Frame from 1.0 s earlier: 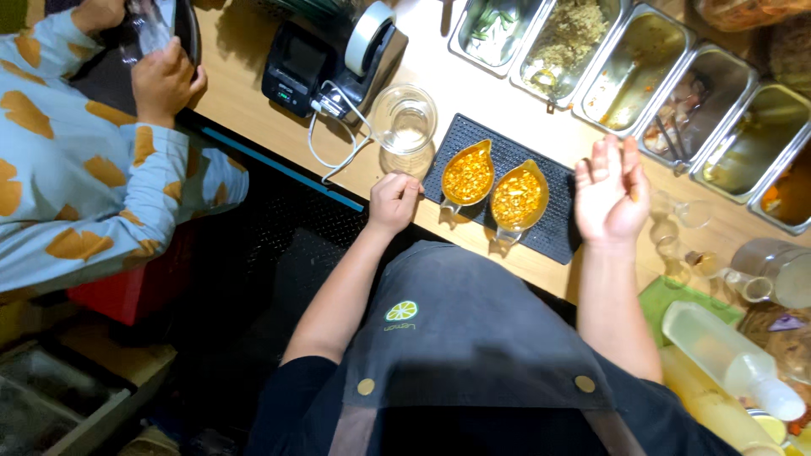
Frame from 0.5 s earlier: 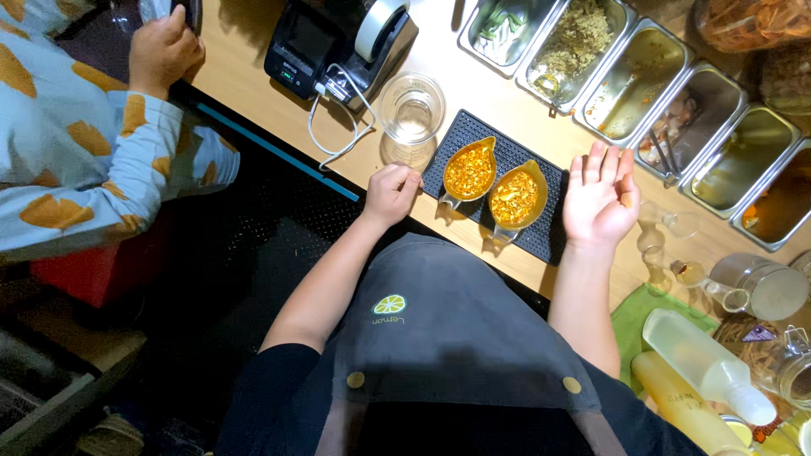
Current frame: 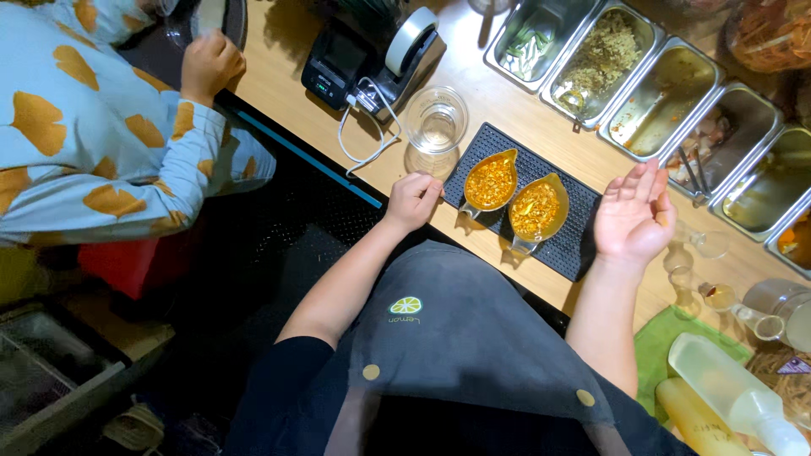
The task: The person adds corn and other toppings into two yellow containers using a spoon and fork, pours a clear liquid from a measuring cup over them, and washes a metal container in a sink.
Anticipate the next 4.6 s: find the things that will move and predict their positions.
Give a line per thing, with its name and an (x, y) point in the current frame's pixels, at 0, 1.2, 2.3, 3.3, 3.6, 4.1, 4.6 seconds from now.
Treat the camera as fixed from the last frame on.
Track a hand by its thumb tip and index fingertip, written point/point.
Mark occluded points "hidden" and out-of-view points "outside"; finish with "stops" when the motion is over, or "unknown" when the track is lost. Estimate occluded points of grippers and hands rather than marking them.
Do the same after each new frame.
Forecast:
rectangular metal container with yellow sauce residue: (660, 99) (660, 99) (665, 98) (568, 214) (270, 291) (225, 314) (228, 357)
left hand: (440, 183)/(438, 193) (438, 184)/(438, 191) (438, 182)/(438, 191) (376, 266)/(382, 265) (263, 362)/(265, 327) (241, 366)/(235, 366) (249, 387)/(251, 392)
right hand: (663, 195)/(663, 171) (672, 199)/(669, 179) (651, 152)/(658, 149) (566, 319)/(577, 287) (329, 347)/(321, 324) (280, 343)/(274, 331) (271, 351)/(284, 350)

